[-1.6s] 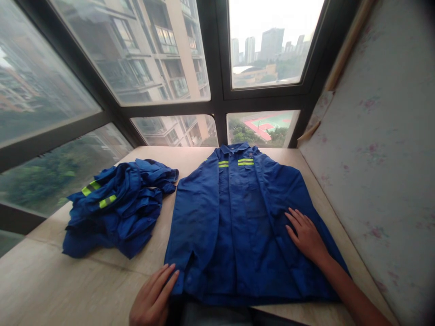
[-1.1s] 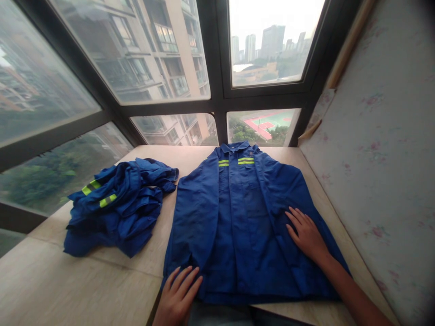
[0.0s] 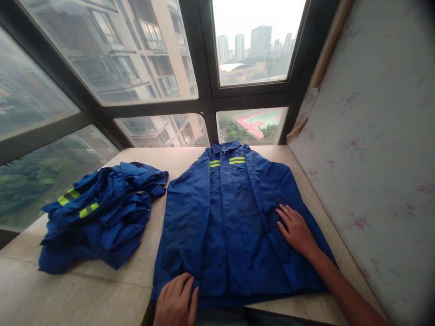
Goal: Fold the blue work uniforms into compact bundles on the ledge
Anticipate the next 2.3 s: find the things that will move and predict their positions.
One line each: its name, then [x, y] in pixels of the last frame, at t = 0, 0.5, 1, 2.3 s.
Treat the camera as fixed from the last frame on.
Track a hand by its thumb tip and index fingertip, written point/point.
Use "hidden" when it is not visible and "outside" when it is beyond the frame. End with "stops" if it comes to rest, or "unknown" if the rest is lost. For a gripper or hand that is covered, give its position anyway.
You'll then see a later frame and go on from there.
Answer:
left hand: [194, 288]/[197, 279] [265, 288]/[275, 278] [332, 283]/[317, 259] [327, 271]/[324, 268]
right hand: [279, 222]/[275, 210] [321, 242]/[323, 228] [320, 248]/[316, 242] [328, 257]/[321, 246]

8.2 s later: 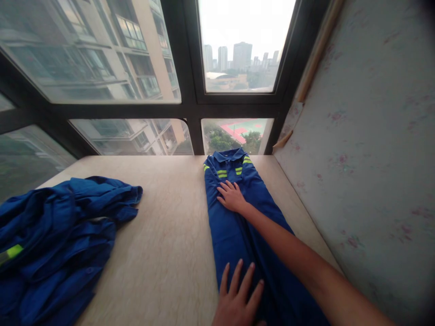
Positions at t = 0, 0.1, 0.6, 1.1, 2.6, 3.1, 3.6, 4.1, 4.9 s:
blue work jacket with reflective stripes: [250, 235] [252, 235] [238, 239] [229, 225] stops
left hand: [267, 323]/[264, 287] [268, 323]/[263, 281] [246, 316]/[250, 301] [209, 309]/[213, 286] [196, 194]/[193, 184] [205, 207]/[202, 196] [214, 214]/[210, 200] stops
right hand: [217, 197]/[216, 188] [218, 199]/[217, 189] [210, 206]/[210, 195] [194, 220]/[195, 207] [198, 258]/[189, 237] [207, 207]/[202, 208] [186, 175]/[191, 169] [199, 167]/[198, 166] [222, 170]/[219, 163]

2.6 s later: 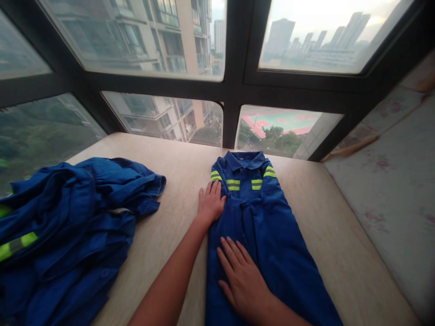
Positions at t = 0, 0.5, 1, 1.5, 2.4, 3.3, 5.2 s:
blue work jacket with reflective stripes: [262, 240] [262, 240] [262, 240] [262, 240] [262, 240] [262, 240] [259, 256]
left hand: [224, 196]/[221, 182] [237, 215]/[233, 200] [246, 227]/[242, 207] [244, 225]/[242, 206] [242, 223]/[241, 205] [246, 214]/[242, 201] [208, 261]/[216, 256]
right hand: [225, 281]/[216, 252] [242, 219]/[234, 217] [213, 169]/[218, 162] [231, 163]/[228, 161] [256, 170]/[253, 161] outside [327, 231]/[321, 213]

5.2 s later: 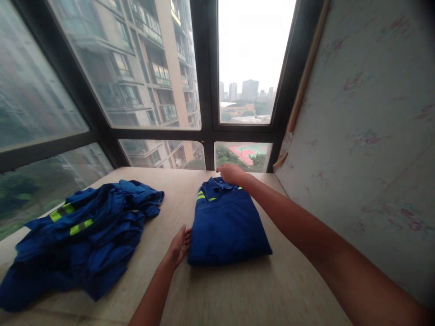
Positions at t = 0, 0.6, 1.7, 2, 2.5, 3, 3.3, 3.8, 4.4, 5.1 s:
blue work jacket with reflective stripes: [226, 226] [225, 227] [228, 244] [230, 262] [230, 271] [229, 270] [229, 268] [239, 266] [237, 275] [237, 259]
left hand: [194, 225]/[200, 229] [196, 232]/[194, 230] [211, 233]/[213, 220] [207, 260]/[212, 241] [184, 295]/[204, 274] [184, 277]/[203, 273] [185, 277]/[201, 269] [188, 264]/[200, 256] [197, 267]/[209, 256] [196, 245]/[207, 233]
right hand: [246, 193]/[248, 189] [258, 223]/[256, 221] [247, 232]/[244, 219] [255, 256]/[251, 237] [283, 282]/[263, 273] [272, 274]/[259, 269] [270, 274]/[258, 266] [271, 253]/[262, 244] [274, 260]/[274, 244] [270, 237]/[272, 226]

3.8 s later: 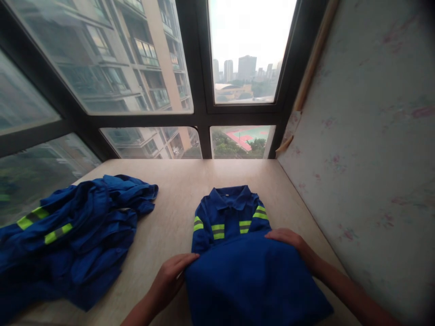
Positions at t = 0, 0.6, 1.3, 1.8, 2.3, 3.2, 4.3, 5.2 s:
blue work jacket with reflective stripes: [241, 255] [242, 264] [241, 248] [242, 248] [243, 249] [242, 239] [231, 211] [223, 201]
left hand: [186, 266]/[199, 256] [196, 267]/[209, 255] [194, 242]/[207, 229] [196, 241]/[206, 228] [180, 252]/[205, 238] [202, 253]/[211, 239] unknown
right hand: [277, 249]/[267, 239] [279, 253]/[279, 235] [275, 229]/[276, 217] [299, 271]/[294, 254] [303, 272]/[290, 255] [242, 279]/[229, 276] [247, 196]/[239, 195] [250, 188]/[252, 188]

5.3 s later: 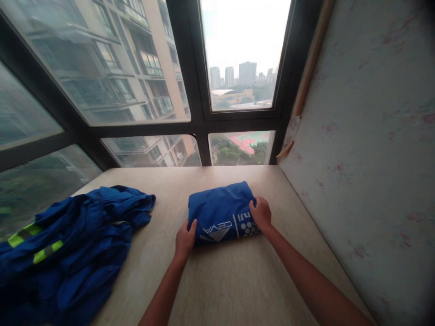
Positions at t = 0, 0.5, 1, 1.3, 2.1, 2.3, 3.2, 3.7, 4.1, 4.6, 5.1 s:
blue work jacket with reflective stripes: [222, 214] [229, 218] [229, 218] [239, 230] [256, 211] [261, 193] [267, 184] stops
crumpled blue work jacket: [71, 239] [71, 239] [71, 239] [71, 239] [71, 239] [71, 239] [71, 239] [68, 246] [55, 226] [101, 227] [170, 229]
left hand: [195, 220]/[195, 219] [198, 224]/[192, 212] [213, 228]/[210, 215] [208, 247]/[209, 233] [200, 250]/[205, 243] [201, 253]/[207, 239] [196, 254]/[201, 237] [85, 218]/[69, 219] [33, 173]/[35, 167] unknown
right hand: [252, 200]/[252, 199] [257, 208]/[258, 200] [236, 225]/[237, 215] [250, 235]/[249, 223] [254, 230]/[254, 218] [259, 206]/[259, 198] [272, 220]/[273, 212] [271, 219]/[272, 212] stops

